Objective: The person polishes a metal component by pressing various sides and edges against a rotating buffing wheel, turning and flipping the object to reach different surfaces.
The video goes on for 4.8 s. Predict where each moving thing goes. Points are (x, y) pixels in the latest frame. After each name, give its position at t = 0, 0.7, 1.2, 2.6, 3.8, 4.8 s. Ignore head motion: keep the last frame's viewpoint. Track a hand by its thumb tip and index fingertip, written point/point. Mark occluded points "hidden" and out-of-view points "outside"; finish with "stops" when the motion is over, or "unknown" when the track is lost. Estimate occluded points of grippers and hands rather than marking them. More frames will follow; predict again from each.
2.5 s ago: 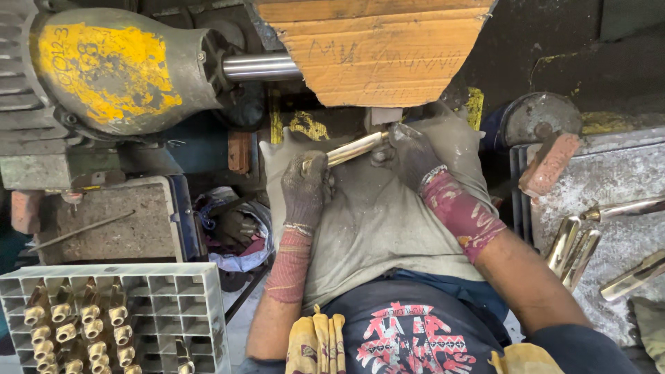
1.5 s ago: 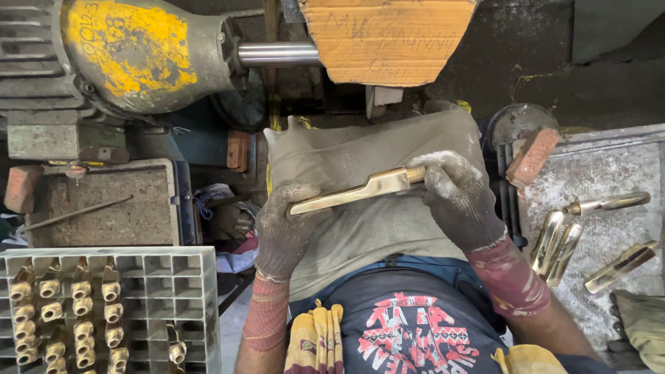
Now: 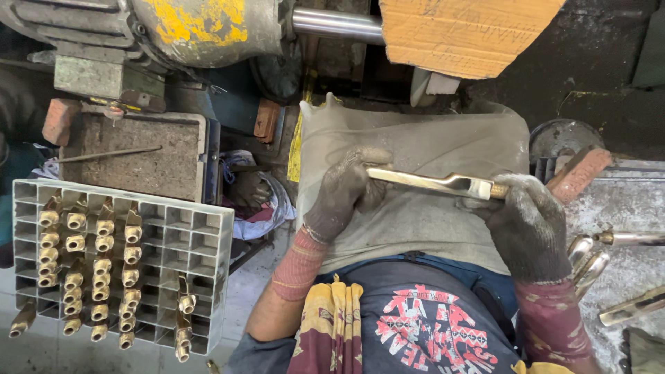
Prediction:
long brass faucet spout: (436, 183) (427, 196) (427, 195) (417, 144) (425, 152) (424, 142)
left hand: (373, 174)/(387, 164) (391, 134)/(410, 138) (401, 131)/(417, 142) (387, 102)/(428, 107) (394, 116)/(405, 109) (398, 110)/(429, 104)
right hand: (463, 201)/(501, 195) (466, 245)/(457, 233) (453, 252)/(451, 213) (403, 164)/(427, 137) (410, 155)/(408, 147) (408, 160)/(424, 136)

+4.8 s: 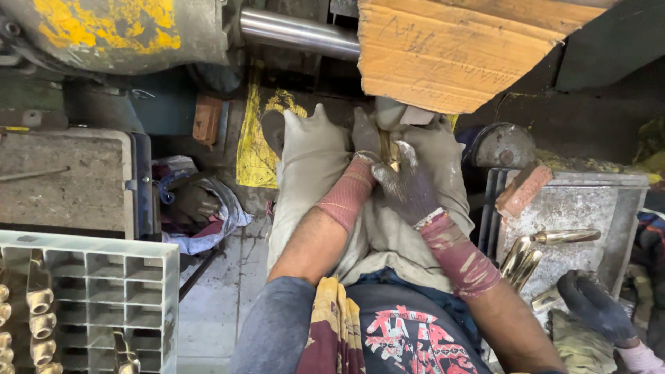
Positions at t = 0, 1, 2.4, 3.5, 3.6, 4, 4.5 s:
long brass faucet spout: (389, 149) (384, 149) (409, 238) (412, 239) (412, 239) (409, 227) (409, 165)
left hand: (358, 108)/(391, 102) (351, 110)/(373, 113) (402, 164)/(432, 173) (412, 168)/(444, 180) (415, 169)/(442, 179) (395, 153)/(422, 165) (363, 119)/(382, 138)
right hand: (376, 175)/(392, 148) (376, 156)/(374, 151) (405, 309)/(391, 261) (401, 309)/(393, 263) (401, 310)/(394, 265) (412, 299)/(407, 244) (414, 198)/(428, 164)

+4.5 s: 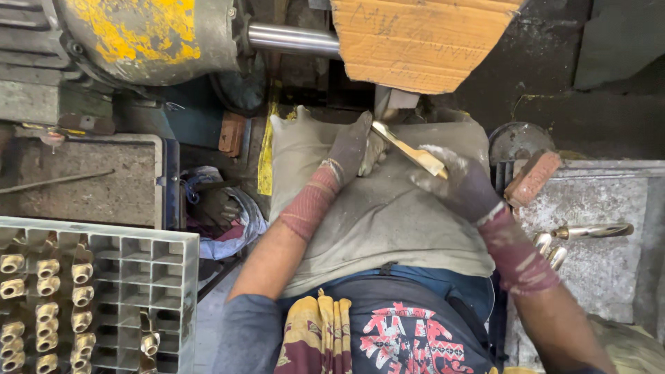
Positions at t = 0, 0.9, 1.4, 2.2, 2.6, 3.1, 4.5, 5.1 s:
long brass faucet spout: (409, 151) (403, 132) (400, 183) (417, 198) (415, 174) (406, 141) (407, 199) (408, 202)
left hand: (366, 112)/(385, 131) (363, 110)/(384, 130) (363, 124)/(388, 138) (387, 134)/(407, 147) (372, 120)/(403, 135) (357, 106)/(406, 120) (390, 130)/(419, 137) (393, 132)/(416, 136)
right hand: (414, 180)/(425, 144) (403, 149)/(404, 128) (413, 238)/(423, 185) (404, 259)/(432, 204) (419, 204)/(435, 173) (397, 153)/(411, 129) (402, 265)/(406, 214) (404, 270)/(419, 214)

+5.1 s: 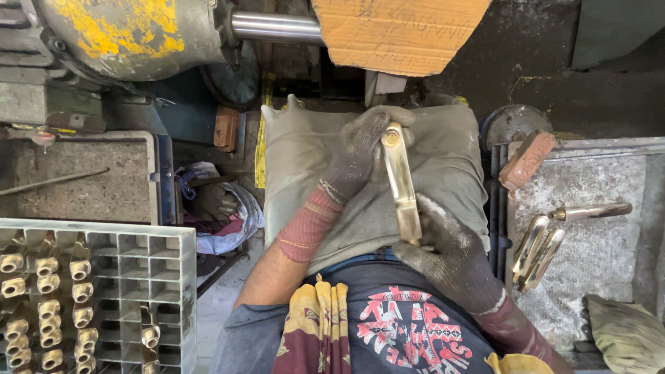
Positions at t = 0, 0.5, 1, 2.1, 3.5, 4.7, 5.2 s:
long brass faucet spout: (401, 185) (415, 183) (403, 167) (345, 127) (355, 124) (353, 125) (368, 116)
left hand: (382, 114)/(406, 118) (375, 126)/(387, 131) (359, 138)/(360, 136) (323, 131)/(320, 131) (342, 124)/(334, 124) (342, 124)/(332, 124) (356, 108)/(343, 107)
right hand: (400, 253)/(414, 197) (430, 218)/(446, 186) (459, 201)/(452, 178) (389, 122)/(374, 130) (370, 134)/(379, 124) (370, 136)/(375, 129) (380, 135)/(397, 122)

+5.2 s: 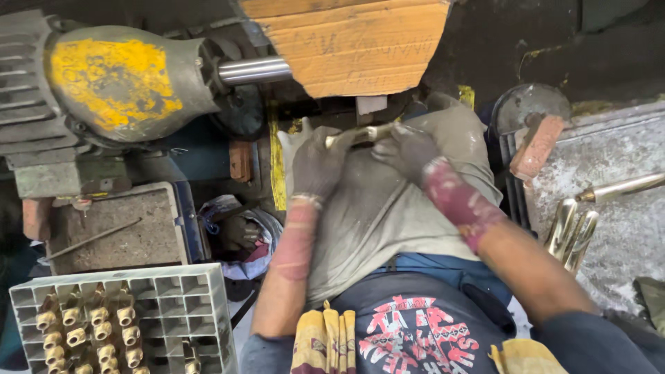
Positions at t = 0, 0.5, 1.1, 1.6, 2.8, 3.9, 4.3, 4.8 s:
long brass faucet spout: (359, 136) (363, 196) (367, 200) (380, 202) (386, 200) (434, 151) (420, 147) (418, 146)
left hand: (343, 133)/(332, 133) (338, 223)/(318, 200) (341, 230)/(322, 206) (371, 235)/(365, 216) (327, 190)/(333, 176) (355, 118)/(399, 125) (351, 121)/(402, 129) (356, 124)/(398, 129)
right hand: (375, 151)/(391, 135) (418, 186)/(421, 180) (408, 193)/(416, 181) (383, 203)/(362, 201) (388, 186)/(387, 178) (459, 162)/(456, 148) (439, 152)/(433, 146) (433, 151)/(430, 143)

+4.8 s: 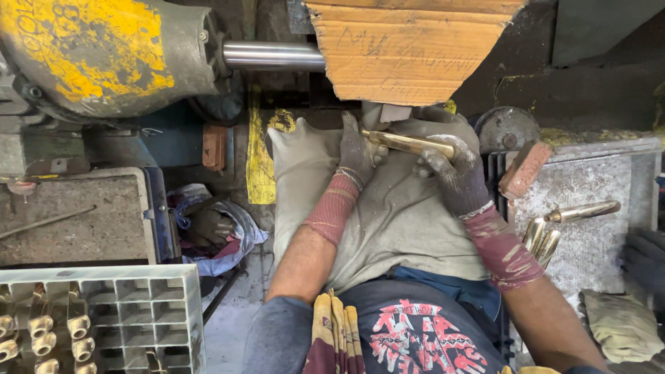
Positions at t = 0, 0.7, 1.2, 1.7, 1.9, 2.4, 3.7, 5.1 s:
long brass faucet spout: (408, 143) (402, 143) (399, 144) (392, 139) (387, 132) (395, 215) (403, 224) (380, 142)
left hand: (342, 112)/(384, 121) (346, 113)/(366, 129) (350, 115)/(370, 127) (347, 117)/(366, 125) (344, 109)/(362, 121) (377, 141)/(393, 138) (394, 143)/(407, 143) (353, 108)/(373, 113)
right hand: (430, 152)/(426, 143) (419, 148)/(417, 140) (413, 148)/(412, 139) (406, 145)/(406, 136) (402, 138)/(400, 133) (404, 284)/(394, 239) (402, 291)/(393, 259) (373, 167)/(372, 151)

